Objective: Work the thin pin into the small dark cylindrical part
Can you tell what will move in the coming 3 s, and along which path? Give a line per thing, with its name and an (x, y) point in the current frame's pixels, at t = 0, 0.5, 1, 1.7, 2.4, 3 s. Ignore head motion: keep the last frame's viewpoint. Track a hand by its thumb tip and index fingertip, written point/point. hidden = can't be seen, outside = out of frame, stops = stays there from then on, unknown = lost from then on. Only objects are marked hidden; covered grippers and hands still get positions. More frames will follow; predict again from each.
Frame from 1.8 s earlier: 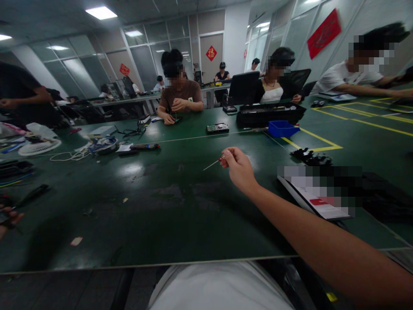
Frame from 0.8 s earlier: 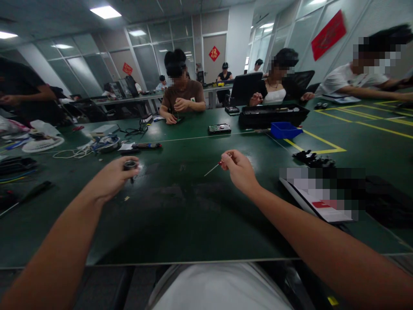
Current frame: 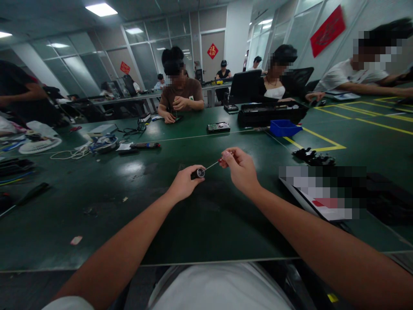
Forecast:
left hand: (203, 179)/(206, 170) (204, 177)/(205, 166) (204, 179)/(206, 167) (204, 177)/(206, 166) (204, 179)/(207, 168) (203, 171)/(201, 170)
right hand: (224, 152)/(222, 156) (217, 158)/(219, 161) (221, 157)/(217, 158) (228, 148)/(225, 154) (220, 156)/(219, 159) (223, 153)/(221, 157)

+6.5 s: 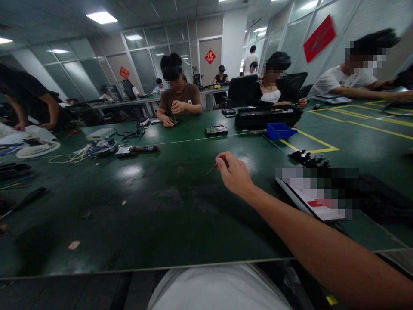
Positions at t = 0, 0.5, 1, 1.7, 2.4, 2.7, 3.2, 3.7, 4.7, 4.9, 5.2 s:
small dark cylindrical part: hidden hidden (67, 188) (199, 174) (198, 175) stops
right hand: (217, 158)/(215, 161) (217, 159)/(215, 162) (215, 161)/(215, 163) (230, 151)/(226, 154) (217, 158)/(218, 161) (220, 156)/(220, 159) (217, 164)/(212, 163) (221, 155)/(219, 157) (221, 155)/(219, 159) (217, 157)/(219, 163) (220, 159)/(217, 166)

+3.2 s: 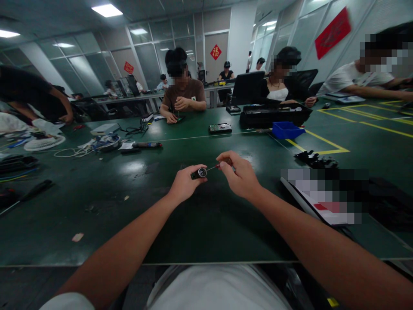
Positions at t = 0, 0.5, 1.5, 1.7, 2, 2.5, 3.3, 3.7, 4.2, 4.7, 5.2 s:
right hand: (220, 162)/(216, 161) (225, 153)/(223, 155) (226, 153)/(223, 157) (221, 155)/(223, 161) (224, 157)/(220, 165) (224, 156)/(219, 159) (229, 150)/(226, 155) (220, 156)/(222, 161) (223, 156)/(218, 158) (223, 154)/(224, 155) (229, 149)/(227, 155)

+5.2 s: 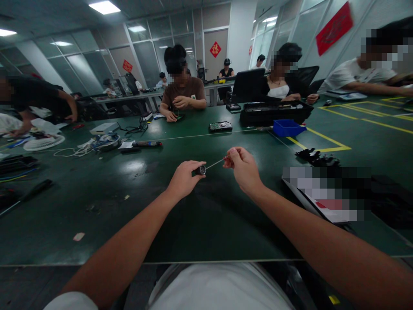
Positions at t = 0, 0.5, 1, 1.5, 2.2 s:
small dark cylindrical part: (199, 171) (200, 171) (200, 172) (199, 173) (202, 181)
left hand: (203, 176)/(207, 163) (201, 175)/(208, 164) (201, 175)/(207, 165) (202, 178)/(206, 166) (210, 185)/(210, 178)

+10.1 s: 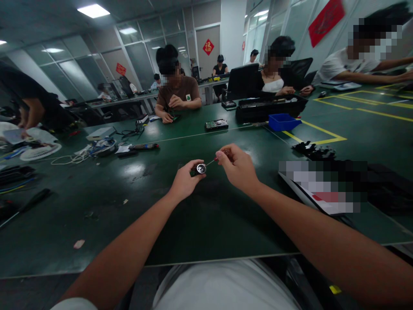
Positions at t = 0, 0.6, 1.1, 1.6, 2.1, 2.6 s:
right hand: (217, 152)/(219, 156) (220, 153)/(217, 148) (226, 145)/(224, 151) (225, 146)/(222, 151) (220, 155)/(216, 158) (221, 154)/(215, 153)

